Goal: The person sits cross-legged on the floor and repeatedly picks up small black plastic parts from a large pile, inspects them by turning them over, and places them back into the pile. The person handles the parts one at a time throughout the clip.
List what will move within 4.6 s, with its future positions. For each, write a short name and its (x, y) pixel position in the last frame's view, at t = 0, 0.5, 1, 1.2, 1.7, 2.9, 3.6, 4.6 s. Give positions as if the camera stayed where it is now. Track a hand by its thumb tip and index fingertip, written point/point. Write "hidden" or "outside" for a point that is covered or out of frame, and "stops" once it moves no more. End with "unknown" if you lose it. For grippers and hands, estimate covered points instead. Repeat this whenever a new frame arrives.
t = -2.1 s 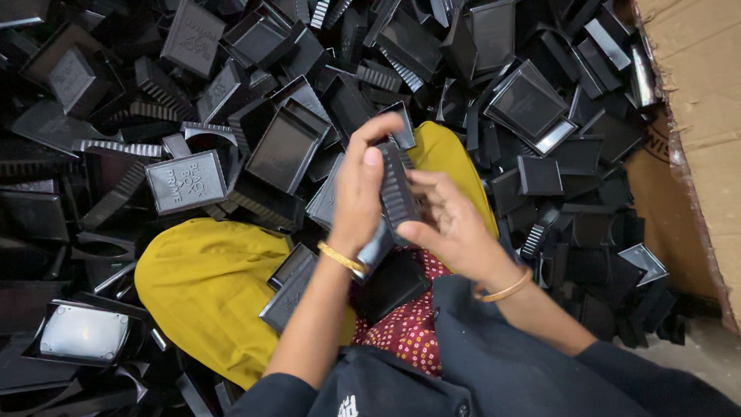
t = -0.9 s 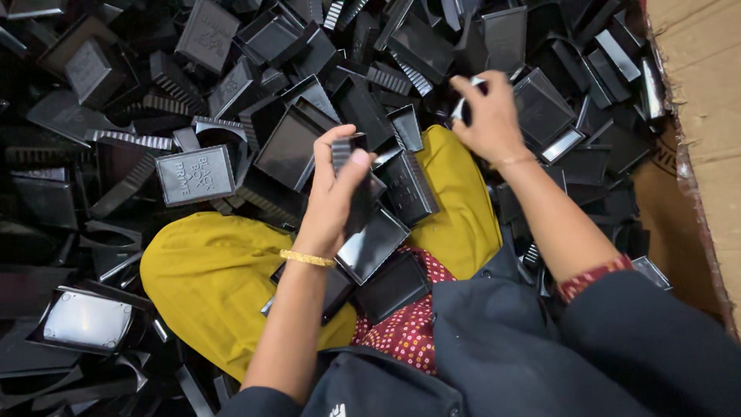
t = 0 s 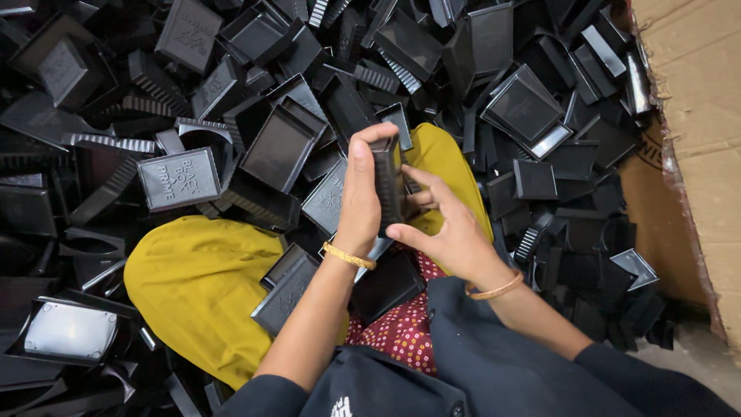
black plastic lid: (401, 181) (383, 213) hidden hidden hidden hidden hidden hidden
black ribbed plastic tray: (346, 107) (346, 107) (377, 121) (399, 94) (390, 150) (355, 153) (413, 153) hidden
black plastic lid: hidden hidden hidden hidden hidden (385, 122) (420, 153) hidden
black ribbed plastic tray: hidden hidden hidden hidden hidden (420, 213) (420, 213) (400, 208)
left hand: (355, 143)/(390, 134) (338, 132)/(358, 157) (386, 114)/(368, 94) (383, 135)/(345, 61) (344, 115)/(379, 87) (300, 102)/(347, 99) (398, 121)/(420, 120) (405, 236)/(414, 190)
right hand: (394, 236)/(408, 170) (404, 238)/(425, 217) (564, 190)/(561, 142) (530, 203)/(524, 151) (421, 195)/(424, 158) (390, 162)/(391, 113) (407, 195)/(413, 151) unknown

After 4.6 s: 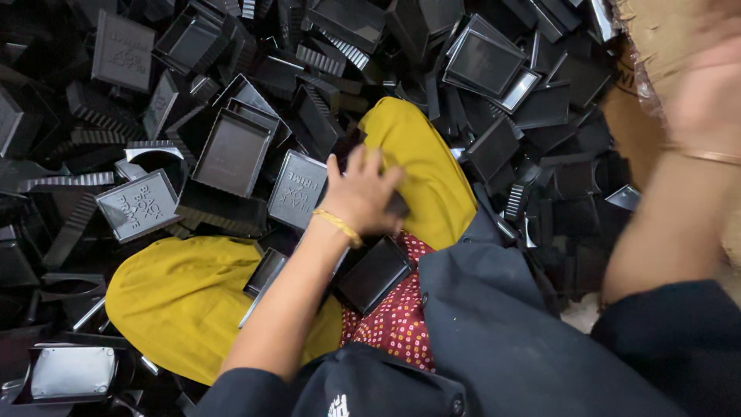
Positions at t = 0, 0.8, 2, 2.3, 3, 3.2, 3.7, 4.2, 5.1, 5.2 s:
black ribbed plastic tray: (376, 191) (338, 132) (417, 174) hidden hidden hidden hidden hidden hidden hidden
black plastic lid: (483, 61) (489, 71) (403, 175) hidden hidden hidden hidden hidden hidden hidden
black ribbed plastic tray: hidden hidden hidden (348, 206) (387, 178) (400, 165) (375, 161) (394, 185) (466, 94) (474, 84)
black plastic lid: hidden hidden (476, 99) (476, 99) (473, 97) (432, 128) (404, 147) (388, 201) hidden hidden
black ribbed plastic tray: hidden hidden hidden hidden hidden hidden hidden hidden (332, 141) (339, 157)
black plastic lid: hidden hidden hidden hidden hidden (474, 136) (474, 136) (474, 136) (473, 122) (464, 120)
left hand: (393, 217)/(394, 169) (312, 111)/(328, 80) (347, 104)/(357, 122) (368, 190)/(334, 152) (391, 176)/(389, 121) (387, 131)/(385, 91) (345, 123)/(367, 93) (348, 121)/(360, 140) (347, 155)/(333, 111) (350, 144)/(345, 100)

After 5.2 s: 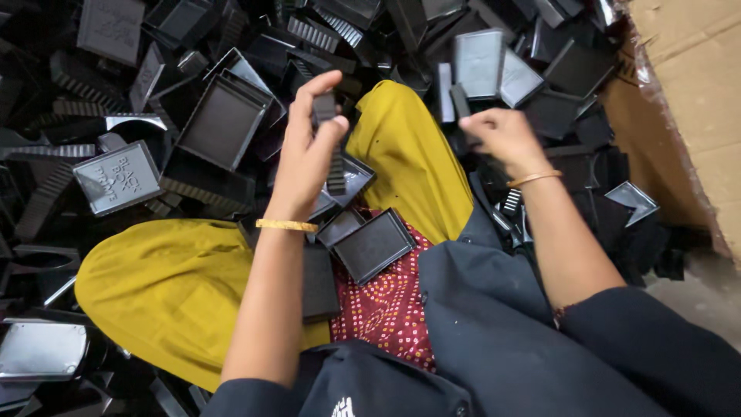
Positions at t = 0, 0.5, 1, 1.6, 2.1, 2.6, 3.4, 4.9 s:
black ribbed plastic tray: (478, 64) (478, 64) (478, 64) (467, 64) (492, 27) hidden hidden hidden
black ribbed plastic tray: (330, 139) (386, 151) (403, 151) hidden hidden hidden hidden hidden
black plastic lid: (462, 112) (423, 142) (394, 172) hidden hidden hidden hidden hidden
black ribbed plastic tray: hidden hidden hidden hidden (364, 174) (387, 150) (345, 141) hidden
left hand: (341, 125)/(338, 80) (350, 96)/(393, 98) (354, 87)/(364, 109) (364, 170)/(376, 164) (366, 153)/(368, 144) (375, 116)/(374, 101) (286, 96)/(342, 79) (326, 129)/(302, 132)
right hand: (468, 125)/(470, 126) (422, 179)/(442, 125) (406, 190)/(399, 165) (474, 62)/(481, 49) (509, 52)/(525, 12) (495, 25)/outside (424, 172)/(437, 123) (637, 38)/(629, 47)

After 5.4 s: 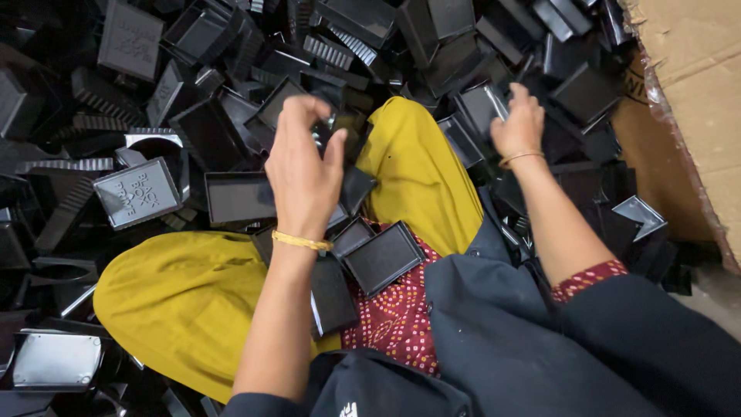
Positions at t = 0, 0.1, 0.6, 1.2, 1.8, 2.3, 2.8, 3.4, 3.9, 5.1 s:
black ribbed plastic tray: (330, 127) (377, 142) (357, 160) (405, 163) (399, 176) hidden hidden hidden hidden hidden
black plastic lid: (484, 108) (504, 104) (459, 137) (420, 143) (393, 192) hidden hidden hidden hidden hidden
black ribbed plastic tray: hidden hidden (298, 147) (298, 147) (298, 147) (330, 152) (369, 126) (385, 164) hidden hidden
black plastic lid: hidden hidden hidden (471, 86) (471, 86) (471, 86) (448, 72) (382, 185) hidden hidden
black ribbed plastic tray: hidden hidden hidden hidden hidden hidden (306, 127) (306, 127) (305, 118) (362, 134)
black plastic lid: hidden hidden hidden hidden hidden hidden hidden (471, 126) (471, 126) (414, 118)
left hand: (340, 138)/(318, 109) (358, 124)/(344, 79) (307, 114)/(360, 102) (378, 117)/(402, 95) (348, 107)/(368, 133) (316, 137)/(301, 115) (329, 103)/(384, 96) (351, 106)/(370, 124) (350, 112)/(338, 112) (304, 100)/(361, 73)
right hand: (498, 120)/(511, 91) (508, 123)/(508, 103) (461, 157)/(470, 131) (420, 162)/(438, 115) (404, 212)/(426, 193) (486, 82)/(468, 45) (440, 119)/(452, 121) (400, 189)/(397, 175) (695, 31)/(653, 38) (420, 164)/(433, 109)

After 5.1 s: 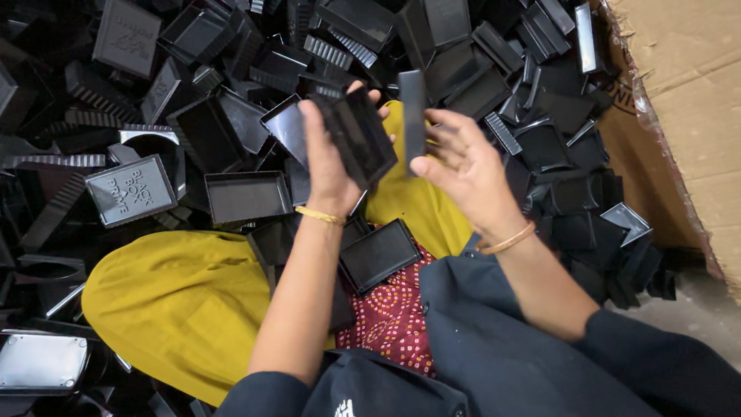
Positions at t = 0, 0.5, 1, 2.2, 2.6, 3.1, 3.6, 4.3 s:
black ribbed plastic tray: (359, 137) (389, 163) hidden hidden hidden hidden hidden hidden
black plastic lid: (411, 122) (380, 174) hidden hidden hidden hidden hidden hidden
black ribbed plastic tray: (289, 130) (289, 130) (286, 122) (400, 147) (358, 147) (372, 153) (391, 163) (402, 175)
black plastic lid: hidden hidden hidden hidden (479, 175) (431, 198) (417, 160) (394, 193)
left hand: (302, 101)/(359, 76) (355, 100)/(383, 118) (349, 102)/(339, 104) (394, 128)/(369, 86) (323, 102)/(338, 78) (330, 103)/(368, 92) (361, 109)/(405, 100) (354, 121)/(368, 142)
right hand: (416, 167)/(430, 113) (407, 185)/(394, 161) (614, 77)/(598, 74) (429, 168)/(434, 145) (515, 165)/(529, 153) (433, 189)/(460, 156) (422, 185)/(441, 119) (404, 205)/(413, 182)

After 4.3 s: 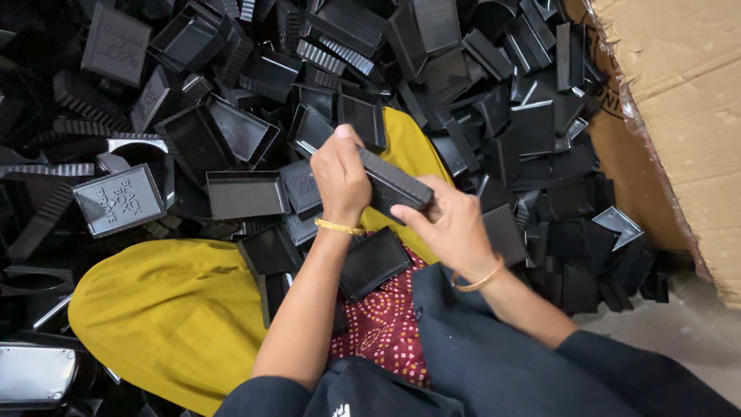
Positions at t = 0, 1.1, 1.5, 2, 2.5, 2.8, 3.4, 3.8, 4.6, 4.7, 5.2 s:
black ribbed plastic tray: (361, 119) (342, 128) (380, 149) (386, 157) (404, 167) (463, 126) (498, 76) hidden hidden hidden hidden
black plastic lid: hidden (424, 174) (419, 145) (405, 145) (397, 185) (458, 140) (495, 90) hidden hidden hidden hidden
black ribbed plastic tray: hidden hidden hidden hidden hidden hidden hidden hidden (527, 118) (474, 126) (378, 158)
left hand: (345, 127)/(360, 148) (322, 140)/(334, 101) (347, 114)/(381, 96) (362, 132)/(384, 100) (359, 111)/(363, 131) (419, 136)/(411, 127) (429, 174)/(426, 145) (429, 174)/(426, 144) (436, 154)/(431, 127) (433, 144)/(428, 119) (379, 137)/(366, 104)
right hand: (396, 210)/(406, 187) (428, 178)/(438, 148) (419, 162)/(425, 124) (396, 184)/(406, 141) (397, 200)/(403, 174) (472, 145)/(487, 127) (496, 100)/(529, 59) unknown

